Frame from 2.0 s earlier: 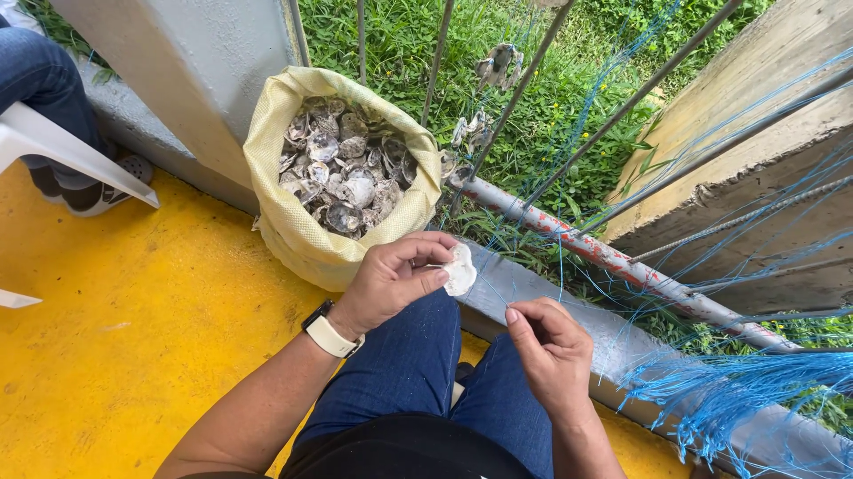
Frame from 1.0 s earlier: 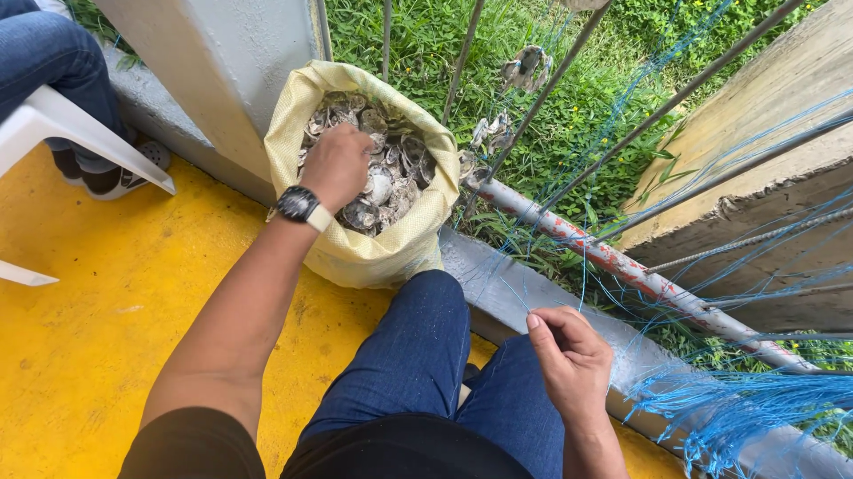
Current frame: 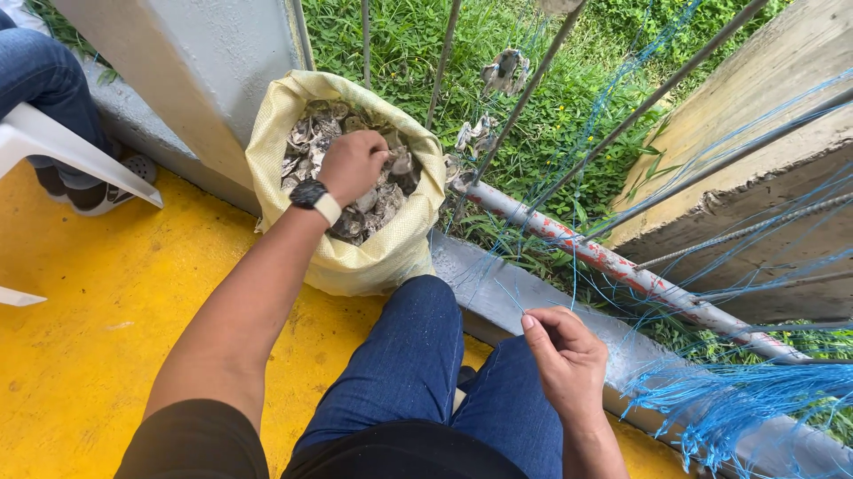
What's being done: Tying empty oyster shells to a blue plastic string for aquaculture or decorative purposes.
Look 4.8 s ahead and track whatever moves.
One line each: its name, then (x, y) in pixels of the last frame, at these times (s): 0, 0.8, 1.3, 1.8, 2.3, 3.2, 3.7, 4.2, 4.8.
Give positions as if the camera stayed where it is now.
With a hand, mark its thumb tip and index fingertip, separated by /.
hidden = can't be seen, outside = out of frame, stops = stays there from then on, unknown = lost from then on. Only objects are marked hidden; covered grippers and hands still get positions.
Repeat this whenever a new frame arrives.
blue plastic string: (514, 295) (504, 298) (501, 274) (499, 263) (498, 266) (506, 282) stops
round gray oyster shell: hidden hidden (414, 170) (432, 199) (419, 210) (367, 179) (367, 179) (367, 179) hidden
left hand: (383, 155)/(383, 159) (383, 173)/(382, 176) (399, 168)/(403, 167) (426, 212)/(430, 201) (407, 247)/(419, 227) (349, 130)/(347, 136) (370, 134)/(365, 131) (340, 140)/(343, 136) (376, 133)/(375, 135)
right hand: (527, 321)/(526, 316) (515, 321)/(513, 319) (509, 297)/(508, 296) (498, 282)/(496, 281) (499, 287)/(498, 285) (516, 301)/(514, 299) stops

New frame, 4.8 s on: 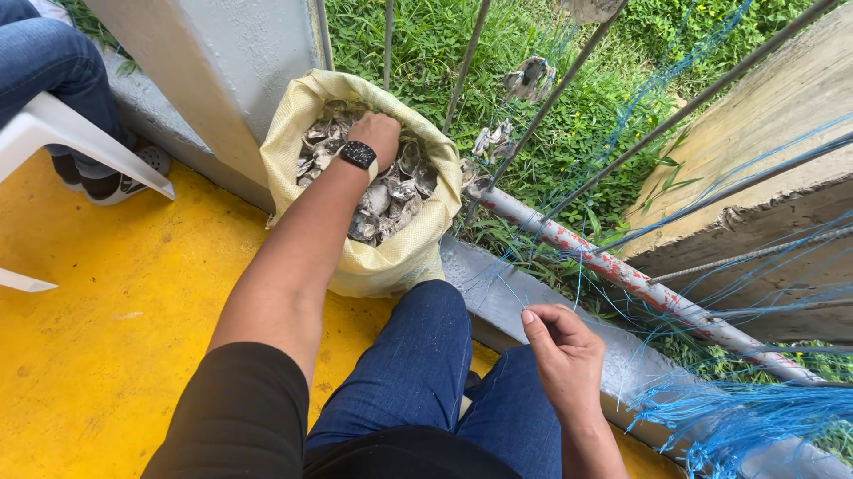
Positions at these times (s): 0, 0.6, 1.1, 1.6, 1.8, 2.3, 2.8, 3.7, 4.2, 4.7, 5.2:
tan and white oyster shell: hidden (407, 151) (420, 173) (384, 164) (369, 165) hidden hidden hidden hidden hidden hidden
left hand: (385, 136)/(384, 138) (396, 146)/(399, 139) (406, 170)/(408, 166) (371, 172)/(380, 173) (352, 160)/(364, 163) (376, 115)/(375, 117) (376, 109)/(375, 113) (397, 159)/(391, 152) (399, 166)/(398, 164) (408, 151)/(411, 152) (375, 127)/(374, 125)

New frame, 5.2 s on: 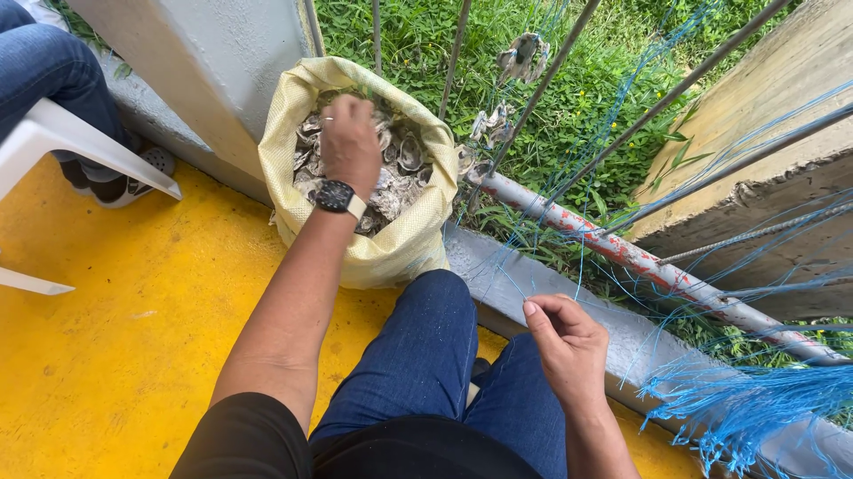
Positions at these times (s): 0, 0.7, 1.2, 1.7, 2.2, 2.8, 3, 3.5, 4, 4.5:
blue plastic string: (518, 287) (519, 285) (516, 285) (504, 282) (506, 281) (514, 263) (494, 252) (484, 255) (482, 257) (486, 262)
elongated gray oyster shell: hidden hidden hidden hidden (400, 154) (416, 178) (434, 206) (445, 239) (448, 247) (454, 251)
left hand: (372, 118)/(371, 116) (420, 160)/(422, 164) (391, 166)/(391, 168) (392, 174)/(400, 158) (392, 143)/(392, 136) (415, 175)/(418, 175) (432, 201)/(446, 191) (446, 237)/(468, 217) (449, 243)/(470, 224) (452, 247)/(472, 229)
right hand: (529, 309)/(526, 306) (528, 306)/(526, 305) (525, 303)/(522, 300) (517, 304)/(517, 299) (518, 303)/(516, 300) (521, 284)/(521, 278) (508, 271)/(508, 264) (491, 269)/(491, 266) (495, 275)/(495, 272) (496, 277)/(496, 275)

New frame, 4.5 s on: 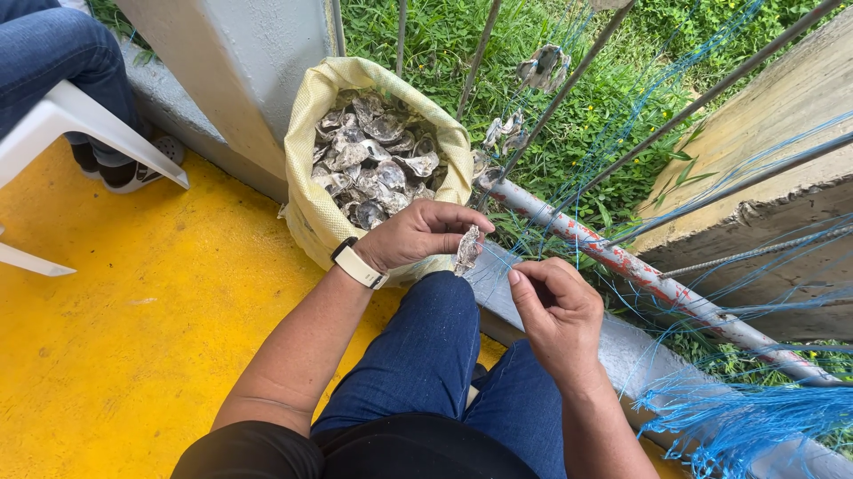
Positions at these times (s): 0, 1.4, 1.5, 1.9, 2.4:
blue plastic string: (503, 261) (534, 277) (538, 275) (554, 267) (525, 281)
elongated gray oyster shell: (469, 249) (507, 280) (516, 283) (535, 274) (533, 268)
left hand: (467, 245)/(488, 228) (510, 276)/(532, 261) (518, 279)/(540, 264) (538, 275)/(546, 255) (536, 285)/(551, 255)
right hand: (511, 277)/(512, 274) (545, 288)/(546, 283) (543, 286)/(542, 281) (547, 284)/(561, 256) (530, 289)/(535, 282)

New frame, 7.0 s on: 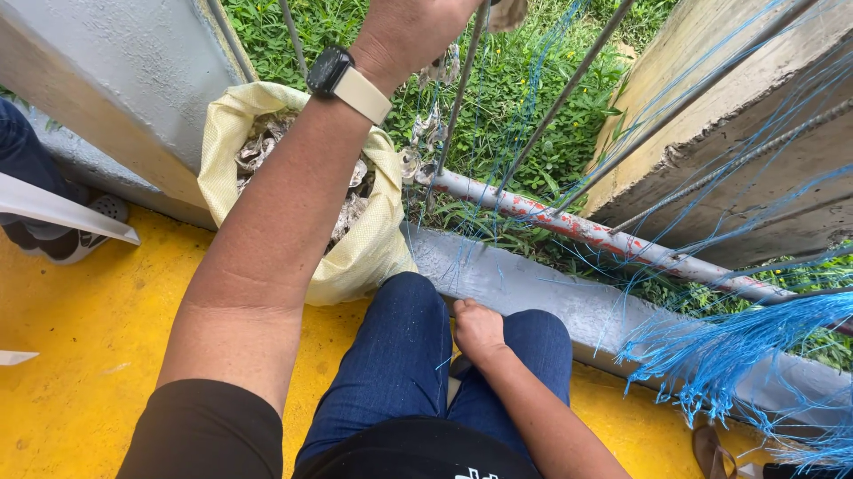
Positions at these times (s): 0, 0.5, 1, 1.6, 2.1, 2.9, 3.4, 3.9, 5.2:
blue plastic string: (460, 266) (475, 295) (521, 285) (551, 260) (501, 290) (482, 273) (483, 272) (483, 272) (477, 262)
right hand: (461, 318)/(460, 315) (477, 349)/(478, 345) (588, 399)/(584, 377) (575, 349)/(576, 339) (555, 348)/(552, 342) (528, 344)/(528, 337) (528, 342)/(529, 333) (529, 341)/(531, 333) (500, 336)/(501, 325)

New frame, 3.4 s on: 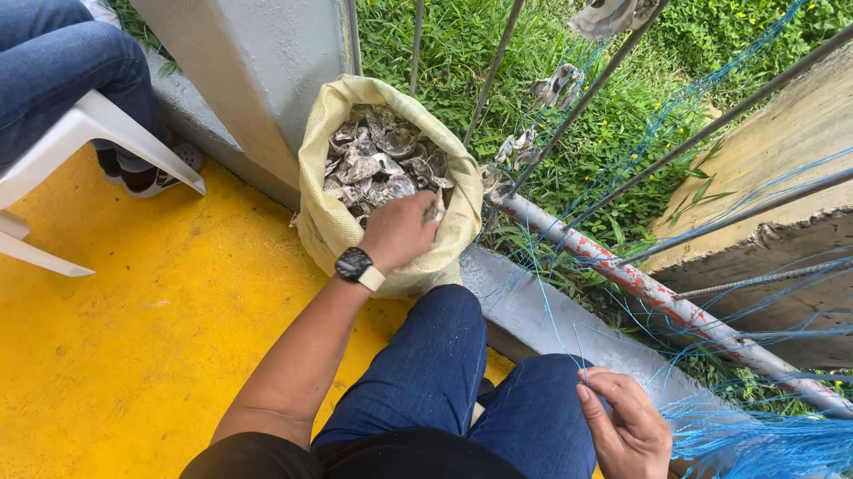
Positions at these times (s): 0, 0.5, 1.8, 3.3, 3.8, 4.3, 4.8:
blue plastic string: (548, 306) (547, 306) (549, 296) (525, 294) (523, 292) (527, 292) (519, 288)
left hand: (430, 227)/(427, 211) (391, 168)/(391, 156) (399, 194)/(391, 161) (410, 215)/(406, 208) (396, 278)/(393, 291) (400, 245)/(398, 244) (429, 228)/(432, 241)
right hand: (580, 389)/(583, 381) (581, 389)/(585, 381) (557, 376)/(560, 366) (518, 350)/(520, 339) (518, 355)/(521, 347) (521, 357)/(523, 348) (509, 342)/(512, 332)

